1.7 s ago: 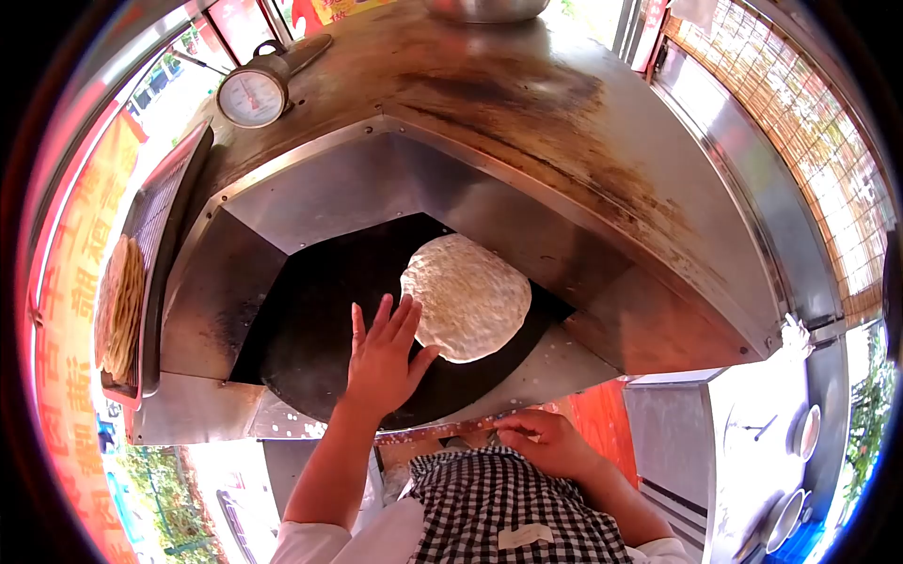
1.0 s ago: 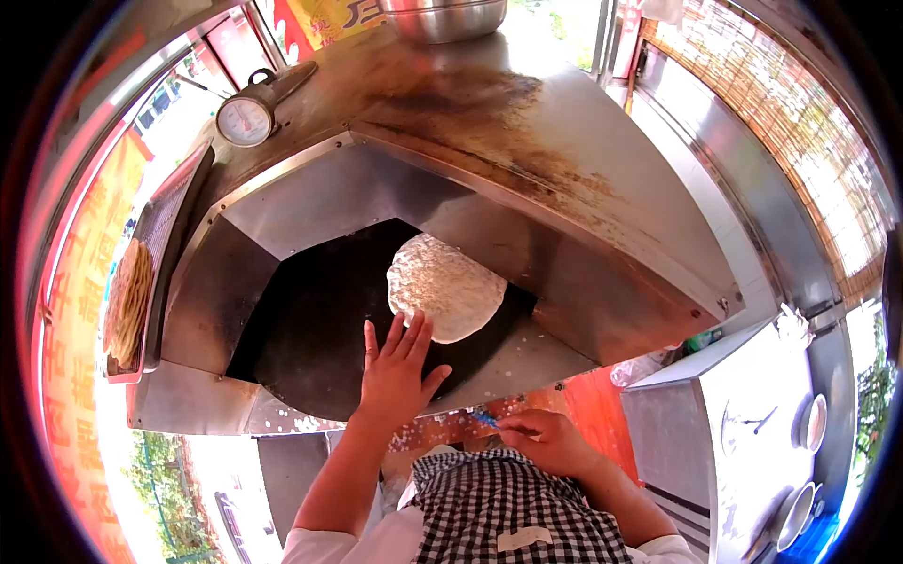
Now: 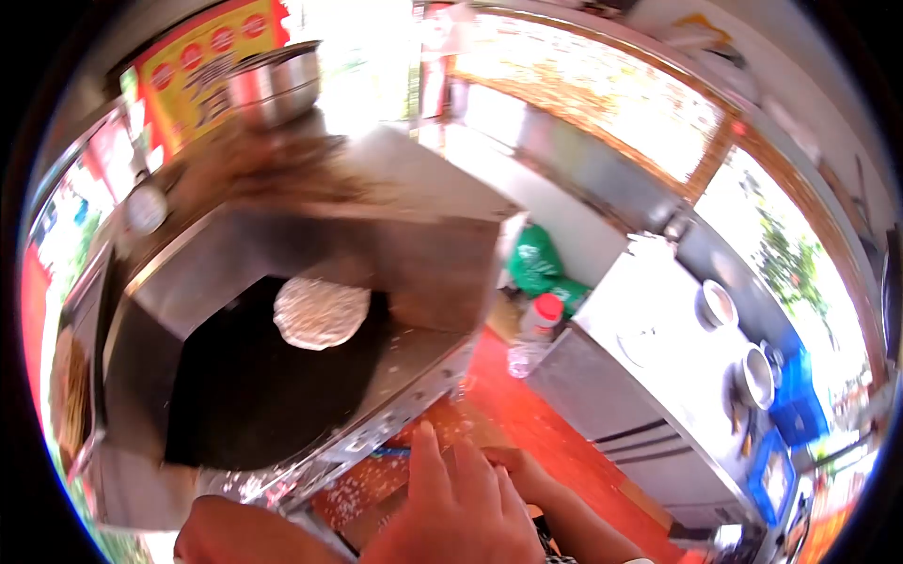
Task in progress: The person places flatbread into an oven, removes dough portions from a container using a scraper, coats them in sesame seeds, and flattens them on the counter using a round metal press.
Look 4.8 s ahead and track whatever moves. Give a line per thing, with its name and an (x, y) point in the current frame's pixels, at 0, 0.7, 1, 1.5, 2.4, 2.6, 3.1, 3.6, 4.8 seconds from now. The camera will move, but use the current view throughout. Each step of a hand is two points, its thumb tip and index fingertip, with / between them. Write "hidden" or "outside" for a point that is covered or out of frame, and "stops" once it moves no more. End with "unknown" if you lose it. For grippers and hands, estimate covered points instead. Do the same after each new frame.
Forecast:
metal scraper with wooden handle: hidden (735, 408) (735, 408) (735, 408) (735, 408) (735, 408) (735, 408) (735, 408) (755, 423)
left hand: (475, 512)/(475, 474) (757, 451)/(752, 430) (769, 460)/(768, 442) (793, 425)/(796, 416) (804, 471)/(809, 466) (811, 465)/(816, 462) (790, 424)/(792, 419) (750, 428)/(747, 417) (758, 440)/(760, 434)
right hand: (473, 473)/(466, 462) (647, 456)/(637, 450) (659, 463)/(649, 458) (668, 463)/(661, 456) (740, 485)/(734, 483) (740, 486)/(735, 484) (761, 462)/(757, 460) (769, 461)/(765, 460) (783, 494)/(785, 493)

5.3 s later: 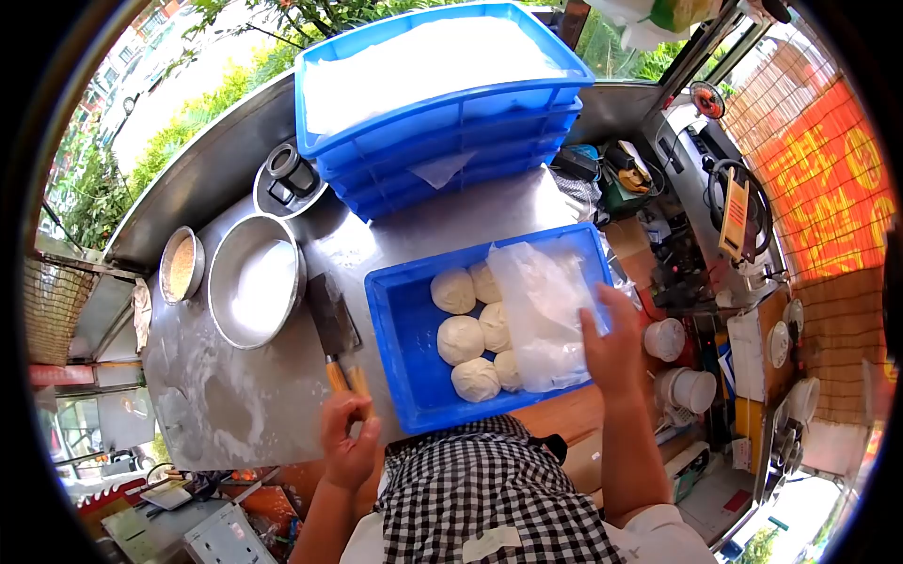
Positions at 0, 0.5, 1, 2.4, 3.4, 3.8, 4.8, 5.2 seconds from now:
metal scraper with wooden handle: (353, 369) (471, 317) (491, 340) (274, 302) (402, 338) (469, 354) (457, 359) (461, 364)
left hand: (372, 424)/(365, 405) (461, 387)/(453, 341) (428, 394)/(425, 376) (312, 414)/(305, 401) (435, 406)/(430, 390) (479, 405)/(460, 376) (485, 419)/(471, 381) (484, 417)/(470, 385)
right hand: (584, 314)/(598, 290) (465, 360)/(454, 363) (512, 357)/(510, 335) (281, 313)/(278, 299) (475, 391)/(490, 382) (474, 355)/(489, 345) (463, 363)/(476, 353) (467, 368)/(471, 356)

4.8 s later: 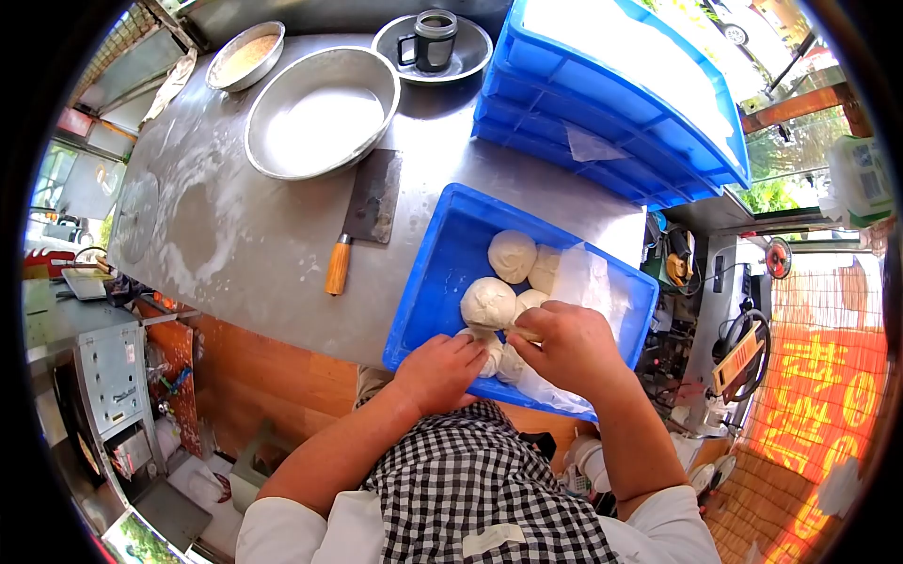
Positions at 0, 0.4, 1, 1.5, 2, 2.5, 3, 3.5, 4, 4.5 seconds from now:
metal scraper with wooden handle: (505, 329) (503, 335) (498, 328) (547, 326) (554, 375) (542, 377) (533, 369) (538, 374) (526, 373) (507, 364)
white dough portion: (481, 354) (481, 354) (481, 354) (481, 354) (483, 351) (482, 351) (482, 350) (482, 349) (477, 351) (417, 318)
left hand: (473, 397)/(484, 353) (475, 395)/(482, 357) (475, 397)/(483, 360) (468, 397)/(503, 361) (469, 390)/(500, 364) (469, 384)/(493, 365) (467, 387)/(492, 364) (465, 388)/(493, 364) (474, 398)/(468, 328) (449, 327)/(438, 292)
right hand: (516, 338)/(532, 335) (512, 344)/(521, 334) (502, 330)/(514, 329) (565, 330)/(567, 327) (573, 383)/(574, 375) (555, 386)/(563, 380) (539, 378)/(549, 379) (549, 378)/(553, 378) (539, 381)/(537, 374) (540, 382)/(535, 365)

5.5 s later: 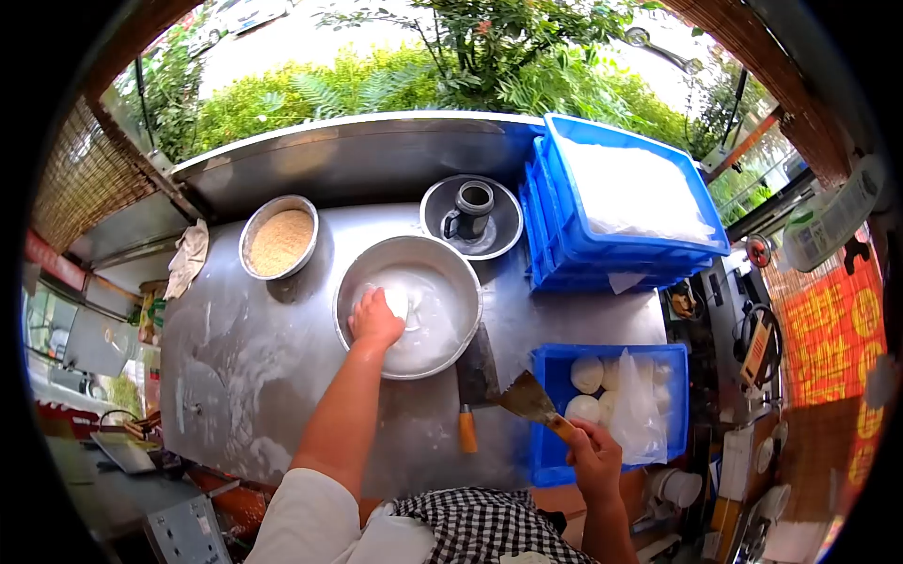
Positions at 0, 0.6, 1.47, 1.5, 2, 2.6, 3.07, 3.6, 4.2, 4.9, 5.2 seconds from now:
metal scraper with wooden handle: (545, 413) (528, 393) (501, 386) (491, 386) (343, 416) (357, 387) (347, 382) stops
white dough portion: (375, 310) (420, 347) (300, 378) (292, 380) (272, 392) (280, 395) (259, 396) (268, 393) stops
left hand: (399, 319)/(379, 289) (435, 341)/(405, 323) (301, 369)/(280, 351) (301, 371)/(279, 354) (289, 386)/(273, 361) (276, 385)/(260, 367) (251, 397)/(237, 379) (242, 399)/(234, 382) stops
right hand: (574, 430)/(569, 423) (559, 405)/(554, 401) (534, 397)/(531, 392) (522, 400)/(520, 394) (367, 428)/(373, 420) (367, 414)/(375, 395) (269, 416)/(259, 384) (257, 419)/(247, 384) (252, 386)/(258, 389) (268, 231)/(270, 238) (284, 219)/(284, 227)

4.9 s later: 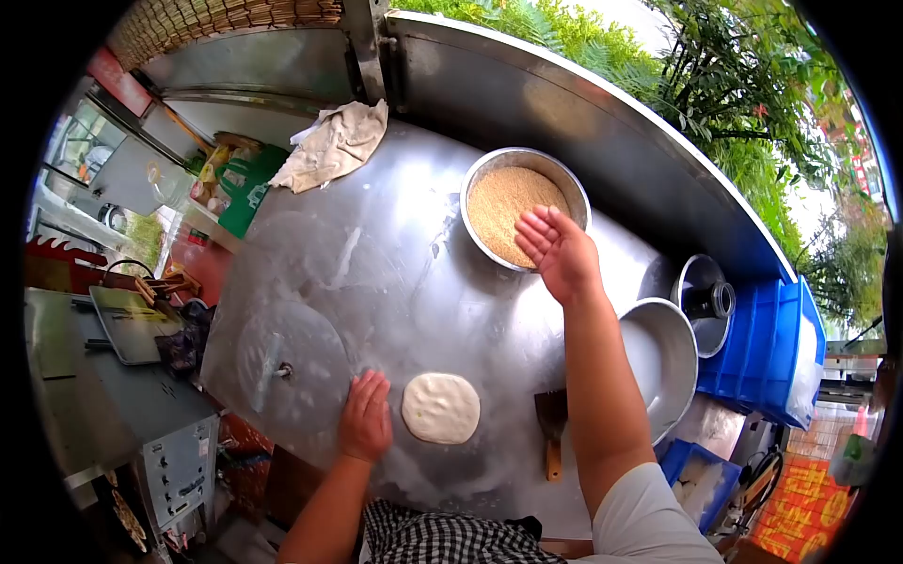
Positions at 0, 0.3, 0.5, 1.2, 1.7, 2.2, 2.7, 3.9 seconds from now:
left hand: (384, 404)/(386, 383) (384, 402)/(385, 380) (383, 403)/(384, 381) (383, 404)/(384, 384) (385, 405)/(385, 386) (465, 410)/(447, 366) (481, 438)/(485, 398) (266, 410)/(237, 383)
right hand: (551, 211)/(532, 211) (550, 193)/(532, 196) (501, 288)/(477, 296) (451, 376)/(426, 381) (439, 415)/(423, 416) (524, 421)/(501, 418) (539, 435)/(519, 433) (407, 435)/(420, 391)

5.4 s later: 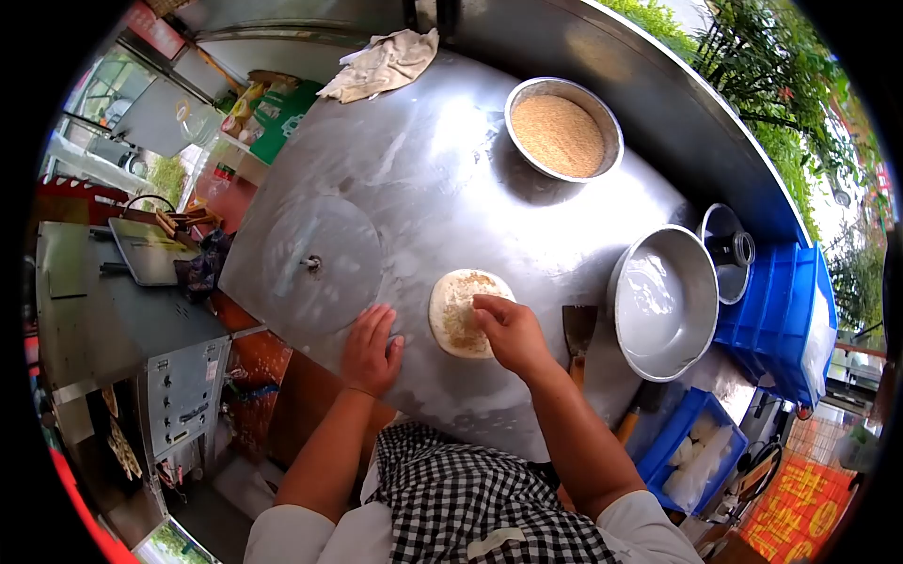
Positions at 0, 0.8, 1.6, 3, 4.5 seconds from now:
round metal press with handle: (320, 264) (323, 264) (483, 313) (474, 308) (474, 307)
left hand: (397, 338)/(392, 312) (307, 255)/(294, 239) (496, 321)/(498, 301) (473, 301)/(460, 252) (475, 322)/(465, 265)
right hand: (481, 313)/(480, 301) (544, 333)/(544, 319) (564, 344)/(571, 327) (487, 292)/(505, 252) (483, 289)/(499, 253)

